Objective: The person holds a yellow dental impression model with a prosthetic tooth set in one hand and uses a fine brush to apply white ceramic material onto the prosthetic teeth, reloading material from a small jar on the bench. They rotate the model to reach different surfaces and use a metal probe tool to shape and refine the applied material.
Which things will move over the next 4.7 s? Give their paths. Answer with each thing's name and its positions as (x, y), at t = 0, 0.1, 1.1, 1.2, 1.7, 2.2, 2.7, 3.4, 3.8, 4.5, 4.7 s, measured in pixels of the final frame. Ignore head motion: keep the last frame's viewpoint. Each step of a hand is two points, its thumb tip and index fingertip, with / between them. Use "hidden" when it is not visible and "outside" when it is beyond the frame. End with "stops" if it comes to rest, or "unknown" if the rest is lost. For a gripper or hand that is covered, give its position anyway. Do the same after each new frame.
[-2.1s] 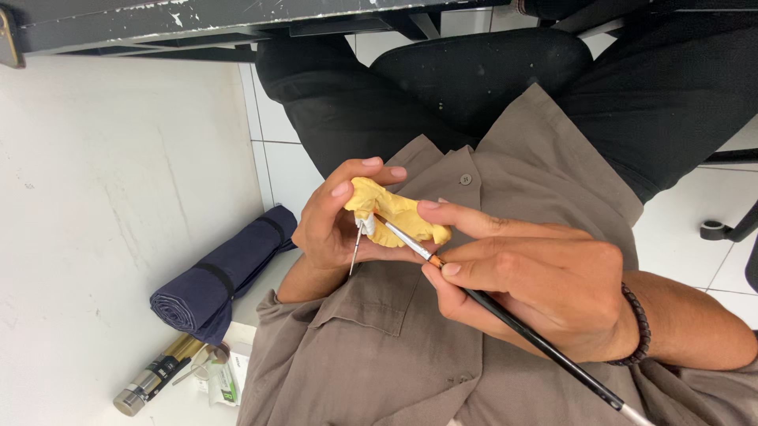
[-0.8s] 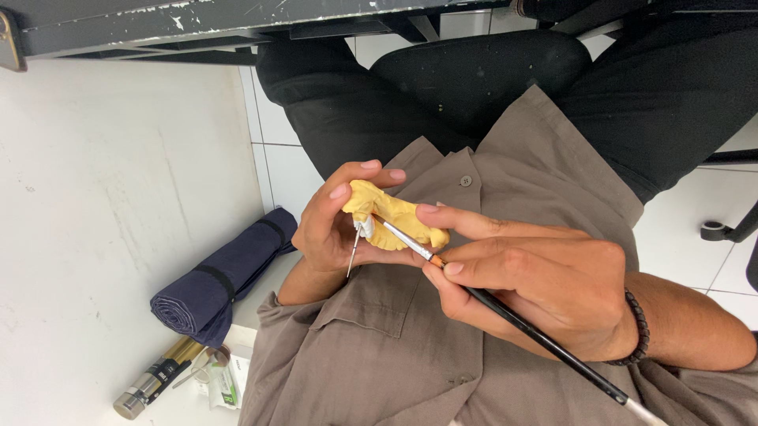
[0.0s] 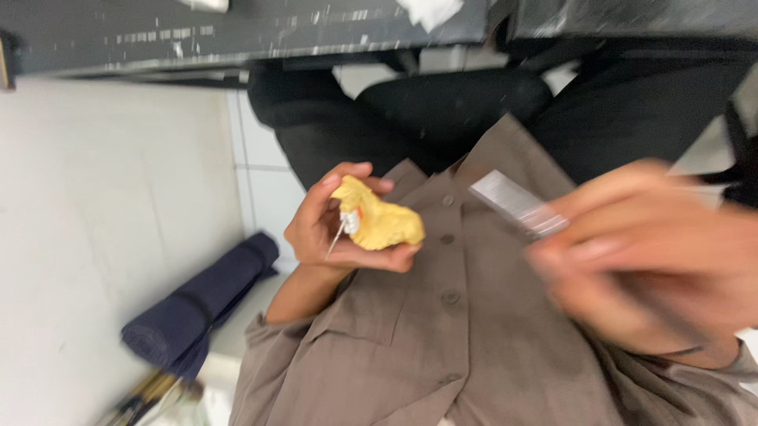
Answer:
yellow dental model with white prosthetic teeth: (374, 218) (368, 207) (332, 129) (334, 116) (297, 109) (314, 128) (378, 237) (378, 282) (387, 281) (393, 292) (393, 293)
fine black-handled brush: (616, 278) (618, 242) outside outside outside (494, 16) (552, 200) (531, 346) (530, 369) (509, 368) (504, 371)
left hand: (419, 256)/(337, 178) (410, 230)/(332, 159) (365, 158)/(302, 69) (366, 148)/(304, 56) (329, 136)/(271, 55) (343, 160)/(295, 66) (385, 281)/(402, 179) (359, 323)/(423, 245) (377, 324)/(429, 236) (384, 333)/(431, 248) (386, 331)/(432, 242)
right hand: (533, 275)/(560, 247) (704, 93)/outside outside outside outside outside (668, 255)/(540, 174) (509, 341)/(497, 288) (462, 314)/(471, 312) (441, 310)/(450, 308) (436, 312)/(441, 313)

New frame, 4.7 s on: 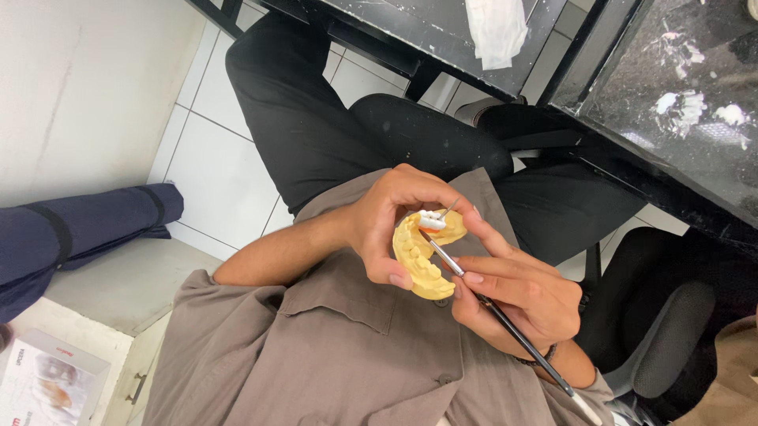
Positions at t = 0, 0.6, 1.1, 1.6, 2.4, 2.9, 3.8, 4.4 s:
yellow dental model with white prosthetic teeth: (420, 248) (420, 248) (419, 248) (416, 247) (416, 239) (412, 234) (323, 153) (361, 139)
fine black-handled brush: (514, 328) (508, 323) (510, 326) (505, 322) (516, 311) (505, 309) (450, 48) outside
left hand: (405, 279)/(469, 217) (405, 279)/(468, 218) (406, 281)/(467, 218) (406, 280)/(466, 215) (402, 267)/(460, 213) (398, 259)/(459, 209) (299, 169)/(366, 133) (377, 183)/(372, 87)
right hand: (455, 274)/(474, 270) (452, 273)/(470, 267) (455, 272)/(471, 266) (452, 270)/(465, 263) (464, 254)/(477, 250) (446, 256)/(458, 244) (435, 39)/(442, 10) (443, 131)/(442, 105)

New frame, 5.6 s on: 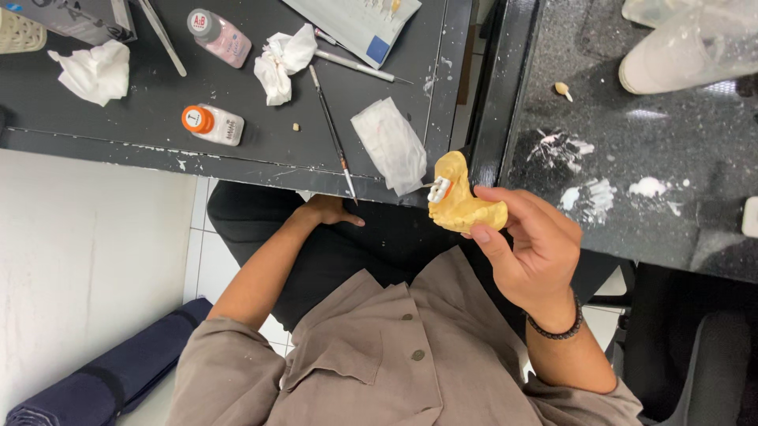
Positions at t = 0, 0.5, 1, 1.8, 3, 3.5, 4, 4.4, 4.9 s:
yellow dental model with white prosthetic teeth: (459, 201) (434, 191) (378, 213) (286, 225) (240, 249) (303, 251) (318, 262) (288, 250) (262, 270)
fine black-handled brush: (333, 133) (333, 133) (333, 133) (333, 133) hidden (621, 145) (726, 113) outside (386, 200)
left hand: (386, 232)/(369, 197) (396, 249)/(386, 243) (329, 252)/(329, 188) (309, 248)/(224, 211) (272, 268)/(206, 218) (256, 241)/(316, 212) (283, 287)/(343, 223) (257, 280)/(313, 210) (230, 308)/(290, 225)
right hand: (476, 221)/(483, 189) (453, 201)/(452, 172) (407, 186)/(379, 175) (315, 201)/(291, 208) (335, 149)/(346, 149) (568, 155)/(559, 158) unknown

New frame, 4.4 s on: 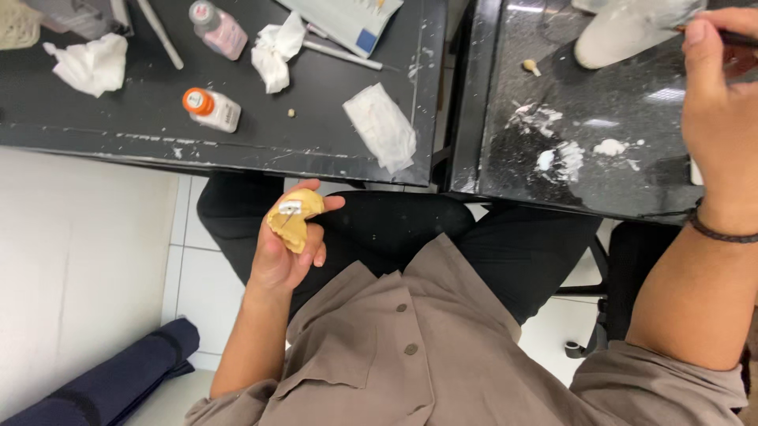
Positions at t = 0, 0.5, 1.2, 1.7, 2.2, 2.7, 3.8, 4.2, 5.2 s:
yellow dental model with white prosthetic teeth: (293, 217) (268, 235) (289, 247) (322, 293) (324, 308) (326, 316) (295, 239) (269, 246) (351, 257)
fine black-handled brush: (728, 37) (381, 169) (472, 239) (453, 332) (448, 357) (445, 368) (485, 244) (460, 245) (440, 239)
left hand: (265, 239)/(313, 183) (240, 266)/(292, 197) (329, 277)/(308, 216) (348, 288)/(337, 257) (352, 302)/(345, 273) (347, 308)/(345, 284) (263, 235)/(304, 205) (243, 255)/(262, 207) (362, 291)/(309, 267)
right hand: (720, 61)/(706, 46) (373, 165)/(367, 150) (408, 206)/(418, 201) (393, 319)/(392, 305) (380, 327)/(387, 326) (375, 334)/(382, 335) (436, 217)/(448, 215) (409, 221)/(415, 217) (376, 252)/(370, 222)

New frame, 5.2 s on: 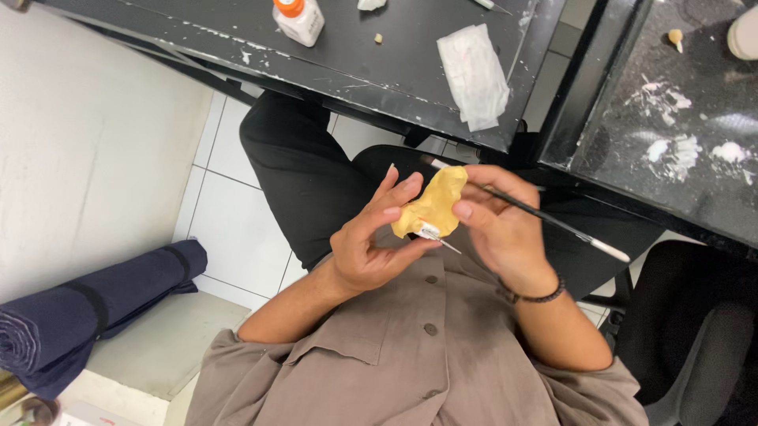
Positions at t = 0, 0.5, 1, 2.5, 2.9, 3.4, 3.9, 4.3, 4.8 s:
yellow dental model with white prosthetic teeth: (432, 206) (432, 208) (343, 127) (314, 133) (321, 127) (372, 126) (462, 161) (510, 185) (512, 200)
fine black-handled brush: (527, 209) (538, 193) (510, 100) (397, 65) stops
silver metal carving tool: (484, 4) (484, 4) (484, 4) (484, 4) outside (614, 120) (610, 274) (625, 296) (623, 338)
left hand: (435, 245)/(401, 204) (428, 240)/(420, 170) (355, 158)/(322, 95) (283, 145)/(317, 99) (291, 144)/(320, 93) (350, 149)/(370, 87) (446, 203)/(447, 107) (495, 235)/(492, 122) (500, 260)/(494, 129)
right hand: (458, 208)/(455, 175) (442, 195)/(443, 170) (462, 50)/(422, 60) (436, 14)/outside outside (538, 78)/(570, 72) (542, 224)/(571, 212) (568, 244)/(604, 239) (560, 270)/(609, 270)

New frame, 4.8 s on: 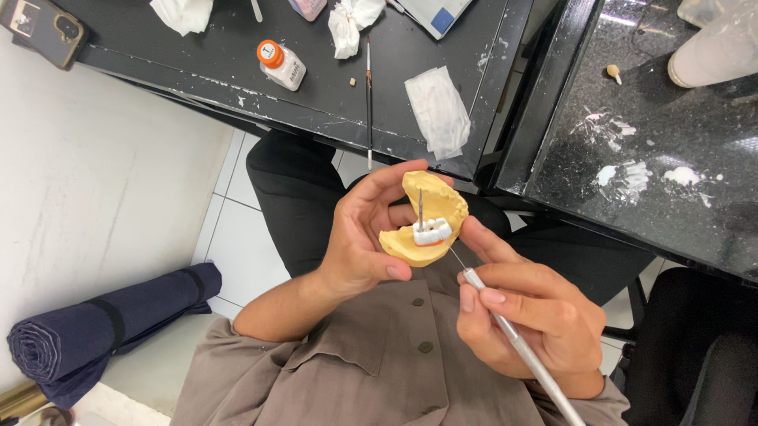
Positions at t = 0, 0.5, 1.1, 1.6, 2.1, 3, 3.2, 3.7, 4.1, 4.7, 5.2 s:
yellow dental model with white prosthetic teeth: (426, 221) (426, 239) (425, 277) (421, 273) (418, 271) (417, 270) (416, 270) (411, 269) (407, 268) stops
silver metal carving tool: (523, 349) (517, 381) (514, 401) (501, 394) (495, 390) (494, 388) (494, 391) (485, 386) (485, 385) (482, 376) (482, 376)
left hand: (403, 273)/(420, 159) (415, 314)/(405, 167) (419, 331)/(394, 233) (419, 324)/(388, 232) (417, 324)/(386, 230) stops
right hand: (463, 284)/(493, 282) (466, 326)/(498, 320) (476, 358)/(504, 358) (463, 346)/(495, 348) (458, 341)/(490, 341) (458, 340)/(489, 343) (457, 343)/(488, 346) (452, 339)/(481, 341) (452, 340)/(481, 342) (449, 334)/(478, 337) (450, 335)/(476, 336)

